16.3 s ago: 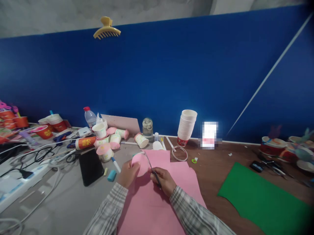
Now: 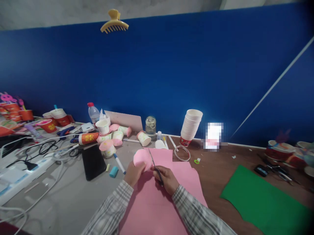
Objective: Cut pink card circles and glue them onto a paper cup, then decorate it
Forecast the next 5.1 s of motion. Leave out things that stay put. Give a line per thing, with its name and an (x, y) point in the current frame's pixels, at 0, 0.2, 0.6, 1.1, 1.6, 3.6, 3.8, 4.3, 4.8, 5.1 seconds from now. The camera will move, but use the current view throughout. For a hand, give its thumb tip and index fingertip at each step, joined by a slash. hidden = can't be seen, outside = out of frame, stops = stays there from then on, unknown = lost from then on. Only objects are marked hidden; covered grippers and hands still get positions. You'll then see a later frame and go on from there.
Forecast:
pink card circle: hidden (142, 160) (142, 159) (141, 159) (142, 158) hidden (146, 158) (156, 180) (161, 175) (162, 173)

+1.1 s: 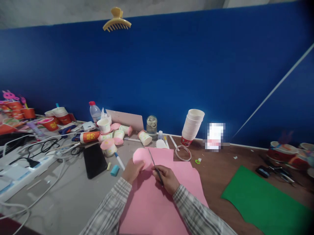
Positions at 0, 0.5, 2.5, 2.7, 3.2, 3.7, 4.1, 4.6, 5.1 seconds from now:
pink card circle: (142, 159) (143, 157) hidden (147, 157) (156, 179) (162, 174) (163, 172) (164, 176) (162, 180)

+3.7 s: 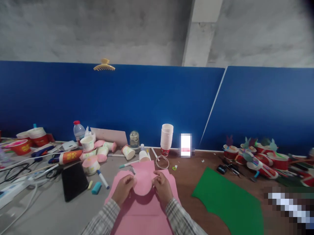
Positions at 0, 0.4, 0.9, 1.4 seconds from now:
pink card circle: (143, 183) (143, 181) (146, 186) (144, 190)
left hand: (136, 179)/(132, 185) (137, 180)/(133, 188) (131, 176)/(131, 171) (125, 174)/(126, 176)
right hand: (154, 179)/(153, 172) (159, 175)/(159, 170) (150, 185)/(150, 171) (153, 179)/(154, 170)

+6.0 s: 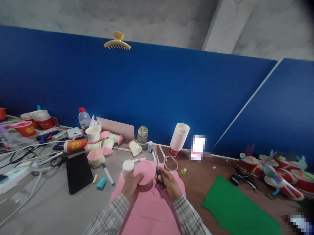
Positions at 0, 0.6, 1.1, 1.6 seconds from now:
pink card circle: (144, 172) (143, 170) (137, 166) hidden
black-handled scissors: (158, 171) (157, 176) (152, 182) (150, 186)
left hand: (146, 172)/(144, 166) (141, 168)/(142, 166) (133, 164)/(135, 168) unknown
right hand: (158, 175)/(156, 168) (155, 181)/(152, 176) (150, 191)/(148, 183) (149, 194)/(146, 188)

